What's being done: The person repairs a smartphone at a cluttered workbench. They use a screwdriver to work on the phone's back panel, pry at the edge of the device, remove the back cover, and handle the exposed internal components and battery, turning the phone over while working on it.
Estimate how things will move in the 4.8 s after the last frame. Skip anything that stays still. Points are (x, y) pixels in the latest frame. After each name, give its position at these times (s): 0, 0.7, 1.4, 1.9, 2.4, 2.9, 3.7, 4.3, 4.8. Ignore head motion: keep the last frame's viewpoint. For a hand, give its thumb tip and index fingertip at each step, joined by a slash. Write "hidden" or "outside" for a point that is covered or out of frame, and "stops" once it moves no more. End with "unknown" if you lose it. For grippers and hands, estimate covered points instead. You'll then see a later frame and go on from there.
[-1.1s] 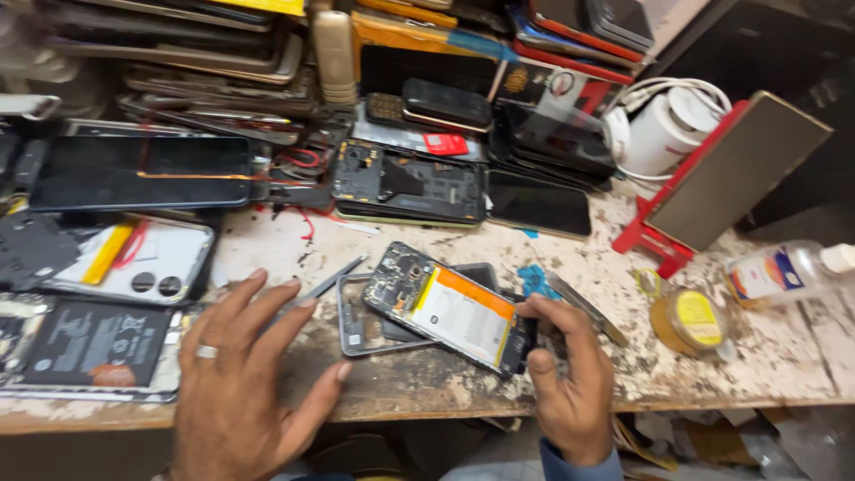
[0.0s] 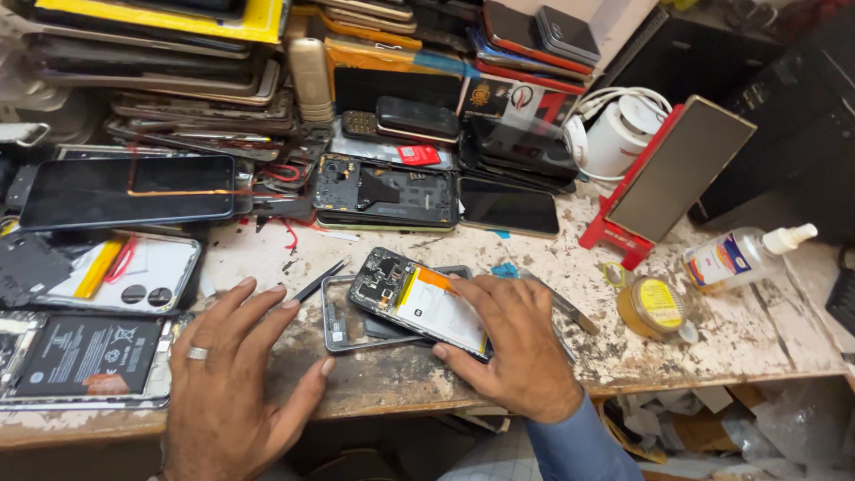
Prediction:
opened smartphone with white and orange battery: (427, 305) (541, 275) (539, 275) (532, 246) (539, 261) (522, 303) (527, 306) (548, 284) (539, 288)
left hand: (322, 367)/(287, 304) (313, 366)/(281, 314) (600, 447)/(661, 419) (625, 420)/(698, 330) (625, 459)/(705, 385) (636, 282)/(706, 197) (603, 310)/(671, 219) outside/(692, 479) (444, 413)/(428, 333)
right hand: (440, 351)/(456, 281) (594, 307)/(516, 274) (597, 303)/(491, 281) (602, 319)/(516, 278) (598, 314)/(525, 276) (583, 318)/(505, 284) (591, 316)/(509, 288) (605, 312)/(526, 283) (599, 319)/(521, 280)

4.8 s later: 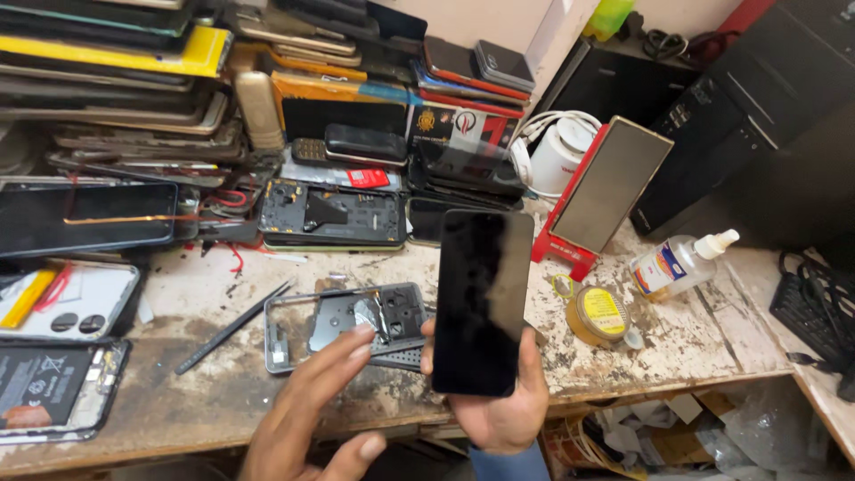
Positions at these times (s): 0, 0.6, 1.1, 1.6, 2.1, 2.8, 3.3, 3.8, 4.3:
opened smartphone with white and orange battery: (481, 302) (445, 325) (380, 303) (371, 309) (375, 316) stops
left hand: (383, 430)/(363, 349) (332, 443)/(324, 332) (191, 441)/(225, 313) (197, 447)/(221, 312) (198, 450)/(222, 316) (207, 457)/(220, 344) (282, 436)/(282, 419) (321, 452)/(294, 364) (322, 417)/(295, 340)
right hand: (540, 329)/(465, 295) (509, 361)/(426, 311) (391, 362)/(457, 275) (383, 365)/(449, 275) (383, 365)/(428, 272) (418, 380)/(454, 321) (462, 422)/(488, 393) (408, 382)/(448, 326) (382, 390)/(433, 313)

